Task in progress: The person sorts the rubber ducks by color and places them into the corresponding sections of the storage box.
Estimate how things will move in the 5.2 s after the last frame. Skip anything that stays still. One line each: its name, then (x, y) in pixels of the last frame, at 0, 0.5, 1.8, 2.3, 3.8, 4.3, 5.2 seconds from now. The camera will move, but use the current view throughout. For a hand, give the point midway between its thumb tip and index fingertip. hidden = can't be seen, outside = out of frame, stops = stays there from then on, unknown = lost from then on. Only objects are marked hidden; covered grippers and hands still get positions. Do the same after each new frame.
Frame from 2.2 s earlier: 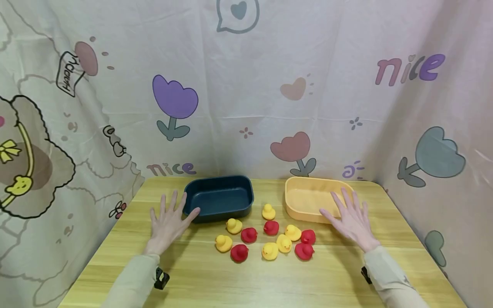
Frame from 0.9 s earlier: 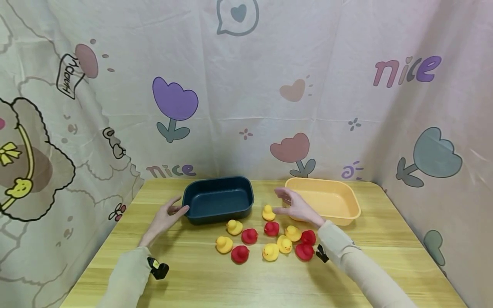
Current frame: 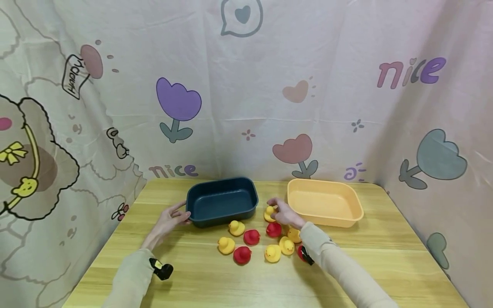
dark blue plastic tray: (222, 201) (222, 201) (230, 200) stops
yellow rubber duck: (270, 214) (270, 214) (256, 196) (240, 191) (218, 200) stops
left hand: (181, 208) (181, 208) (192, 206) stops
right hand: (265, 212) (264, 213) (251, 193) (234, 188) (247, 207) (288, 231) (287, 235)

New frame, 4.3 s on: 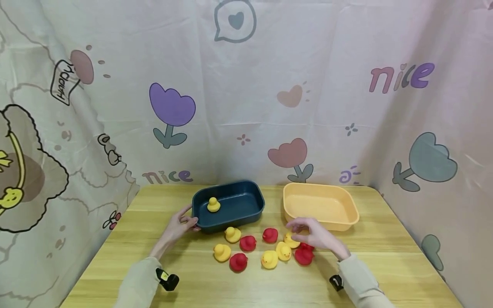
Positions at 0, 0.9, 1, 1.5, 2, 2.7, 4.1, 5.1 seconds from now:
yellow rubber duck: (291, 240) (291, 239) (291, 239) (291, 239) (291, 238) (286, 226) (240, 200) (219, 211)
right hand: (284, 236) (284, 240) (284, 240) (285, 240) (283, 239) (278, 227) (232, 199) (210, 210)

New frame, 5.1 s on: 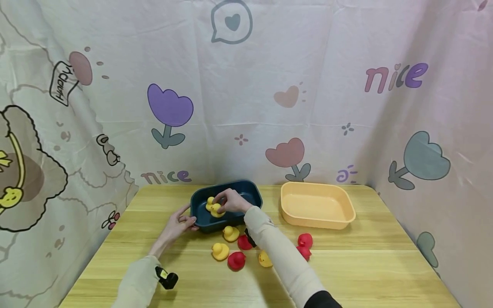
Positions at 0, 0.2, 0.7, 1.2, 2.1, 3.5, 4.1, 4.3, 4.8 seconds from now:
yellow rubber duck: (280, 250) (280, 250) (280, 250) (280, 250) (280, 250) (280, 251) (280, 250) (278, 247) (275, 238)
right hand: (208, 209) (207, 212) (206, 217) (226, 215) (275, 247) (276, 255) (275, 253) (275, 252) (271, 243)

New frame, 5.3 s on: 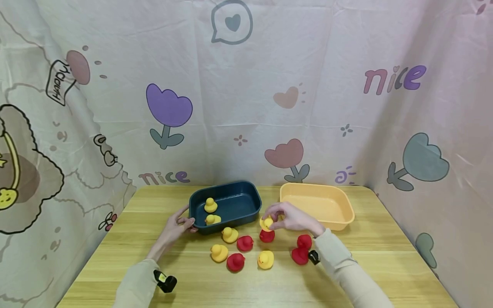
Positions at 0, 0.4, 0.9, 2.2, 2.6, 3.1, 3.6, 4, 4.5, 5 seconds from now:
yellow rubber duck: (267, 223) (258, 209) (246, 197) (228, 199) stops
right hand: (261, 227) (252, 212) (239, 197) (219, 199) (218, 199) (228, 203) (264, 225) (269, 236) (268, 247) (266, 257)

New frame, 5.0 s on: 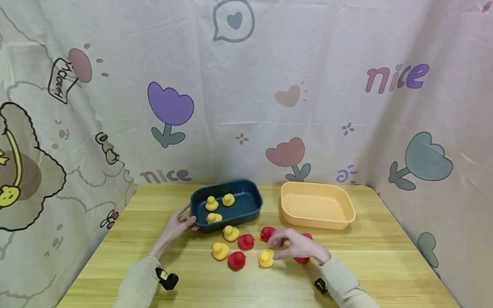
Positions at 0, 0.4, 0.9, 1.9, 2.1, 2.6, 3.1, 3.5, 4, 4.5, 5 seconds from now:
yellow rubber duck: (267, 258) (267, 258) (265, 259) (264, 255) (263, 250) (258, 237) (250, 215) (242, 205) (235, 207) (233, 211) (231, 214)
right hand: (267, 255) (263, 259) (261, 261) (258, 258) (258, 254) (253, 239) (245, 215) (237, 206) (228, 207) (226, 211) (225, 212)

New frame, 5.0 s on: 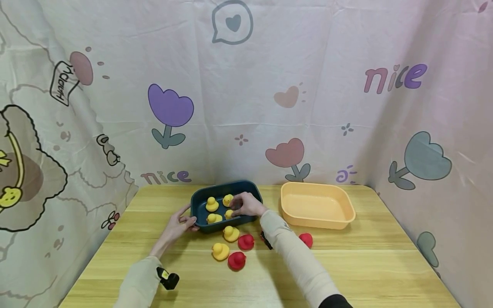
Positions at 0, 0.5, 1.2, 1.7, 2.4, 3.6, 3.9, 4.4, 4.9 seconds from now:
yellow rubber duck: (231, 234) (231, 234) (231, 234) (233, 238) (234, 238) (241, 202) (243, 199) stops
right hand: (225, 212) (227, 223) (224, 234) (224, 239) (224, 238) (235, 201) stops

